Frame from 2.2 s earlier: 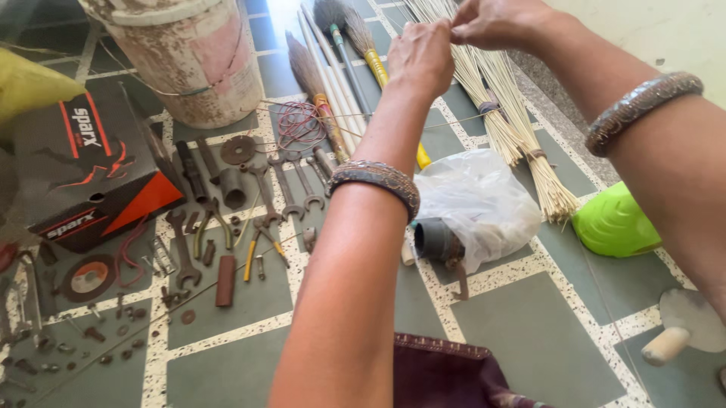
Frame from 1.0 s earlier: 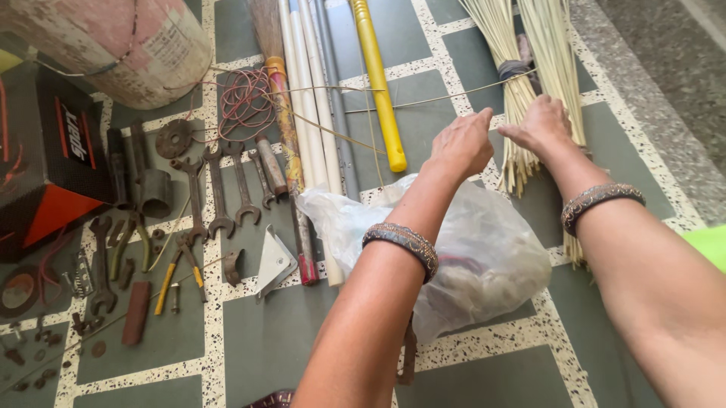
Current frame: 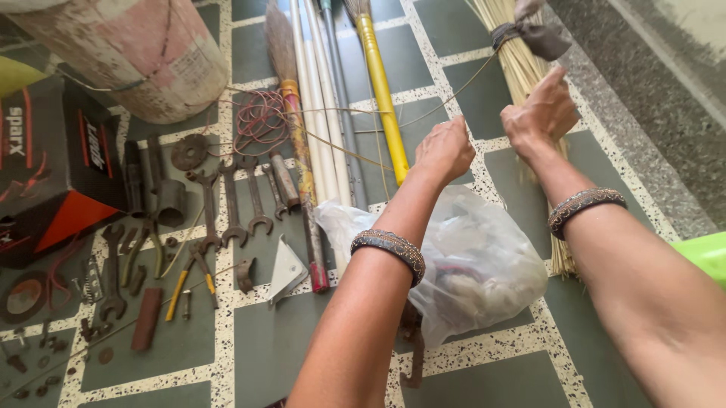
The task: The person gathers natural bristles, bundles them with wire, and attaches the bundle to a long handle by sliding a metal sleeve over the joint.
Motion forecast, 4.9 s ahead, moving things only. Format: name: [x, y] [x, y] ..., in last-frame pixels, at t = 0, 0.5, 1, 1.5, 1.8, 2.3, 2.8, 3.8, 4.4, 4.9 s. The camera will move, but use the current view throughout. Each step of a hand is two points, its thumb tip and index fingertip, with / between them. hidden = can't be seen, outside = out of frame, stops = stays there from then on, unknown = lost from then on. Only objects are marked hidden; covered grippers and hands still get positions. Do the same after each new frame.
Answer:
straw bundle with dark cloth tie: [508, 34] outside outside [212, 18] [216, 34] [217, 74] [182, 80] [29, 5] outside outside
left hand: [462, 143]/[461, 136] [443, 68]/[432, 68] outside [244, 99]/[210, 57] [229, 129]/[204, 92] [215, 156]/[208, 134] [203, 149]/[179, 111] [116, 115]/[110, 93] [74, 71]/[61, 77] outside
right hand: [519, 108]/[554, 78] [456, 59]/[499, 32] [334, 72]/[371, 27] [204, 97]/[210, 69] [181, 124]/[192, 76] [203, 155]/[213, 109] [201, 176]/[201, 152] [111, 173]/[122, 145] [67, 146]/[69, 128] outside

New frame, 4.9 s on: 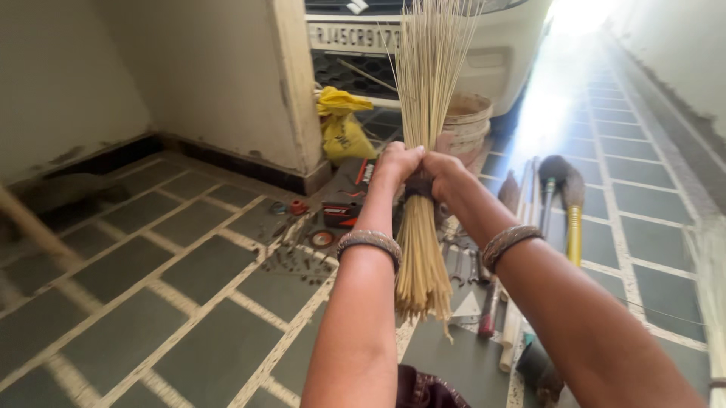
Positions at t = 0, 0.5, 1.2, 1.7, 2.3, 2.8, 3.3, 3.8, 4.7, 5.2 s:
straw bundle with dark cloth tie: [422, 142] [382, 159] [129, 167] outside outside outside outside outside outside outside
left hand: [420, 150]/[408, 156] [382, 103]/[379, 124] [88, 89]/[116, 120] outside outside outside outside outside outside outside
right hand: [412, 151]/[405, 158] [359, 142]/[359, 138] [92, 137]/[99, 140] outside outside outside outside outside outside outside

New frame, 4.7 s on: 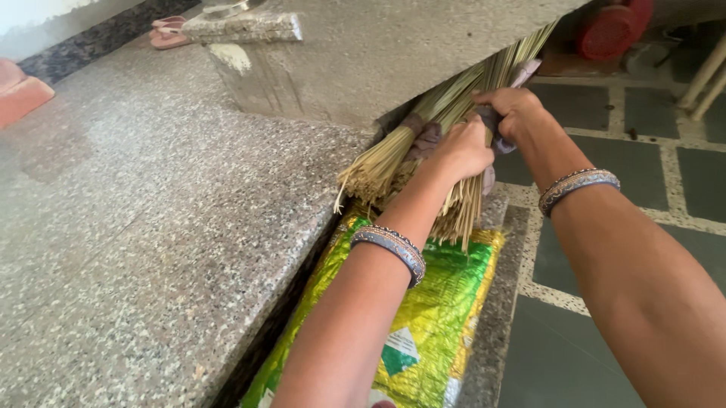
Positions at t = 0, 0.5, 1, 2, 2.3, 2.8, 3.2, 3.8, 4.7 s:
straw bundle with dark cloth tie: [488, 119] [458, 134] [468, 137] [477, 121] [445, 118] [408, 126] [415, 118] [415, 112] [424, 129]
left hand: [482, 152]/[472, 114] [456, 174]/[452, 169] [462, 190]/[453, 168] [420, 135]/[414, 152] [406, 108]/[413, 128] [385, 122]/[371, 137] [373, 137]/[363, 141] [376, 127]/[367, 118] [469, 128]/[467, 127]
right hand: [470, 95]/[474, 99] [451, 128]/[454, 129] [449, 141]/[463, 140] [466, 117]/[482, 121] [442, 95]/[453, 93] [404, 118]/[410, 120] [393, 121]/[403, 110] [408, 125]/[407, 108] [471, 123]/[460, 103]

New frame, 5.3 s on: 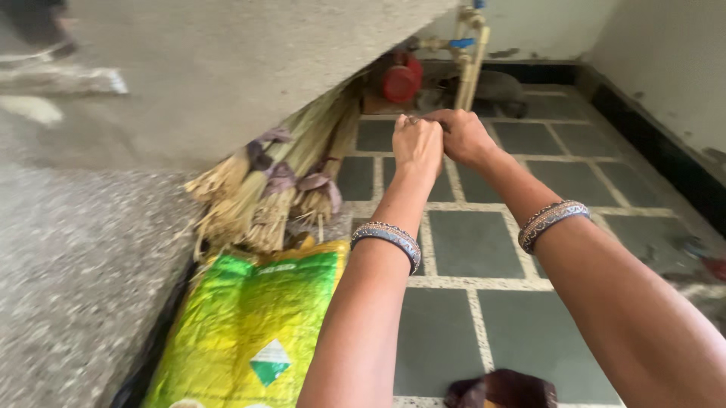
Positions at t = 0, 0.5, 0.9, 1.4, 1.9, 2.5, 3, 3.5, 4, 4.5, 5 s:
left hand: [426, 147]/[425, 136] [565, 124]/[564, 121] [699, 126]/[701, 123] outside outside outside unknown
right hand: [436, 130]/[424, 117] [582, 112]/[572, 96] outside/[725, 92] outside outside unknown

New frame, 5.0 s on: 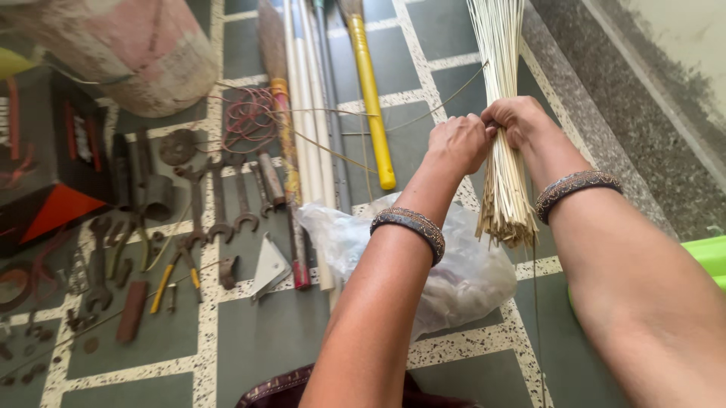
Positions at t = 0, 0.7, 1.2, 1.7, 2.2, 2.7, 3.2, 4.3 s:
pale straw bundle with thin tie: [503, 96] [135, 216] outside outside outside outside outside outside
left hand: [496, 128]/[473, 134] [390, 86]/[369, 97] [219, 117]/[210, 119] outside outside outside outside outside
right hand: [481, 119]/[485, 117] [388, 62]/[395, 61] [221, 74]/[231, 73] outside outside outside outside outside

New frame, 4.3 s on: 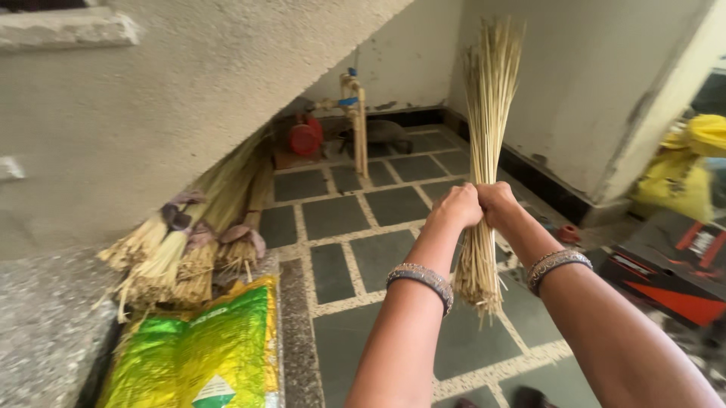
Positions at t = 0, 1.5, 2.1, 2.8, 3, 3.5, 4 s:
pale straw bundle with thin tie: [484, 168] [295, 184] [268, 196] [245, 185] [245, 187] [245, 186] [237, 190]
left hand: [475, 209]/[469, 197] [305, 208]/[292, 212] [278, 220]/[267, 220] [261, 212]/[243, 208] [259, 213]/[244, 207] [178, 257]/[152, 237] [185, 264]/[136, 260]
right hand: [467, 191]/[472, 196] [286, 197]/[289, 204] [259, 206]/[262, 216] [235, 200]/[246, 201] [236, 198]/[244, 205] [234, 193]/[239, 202] [222, 196]/[232, 205]

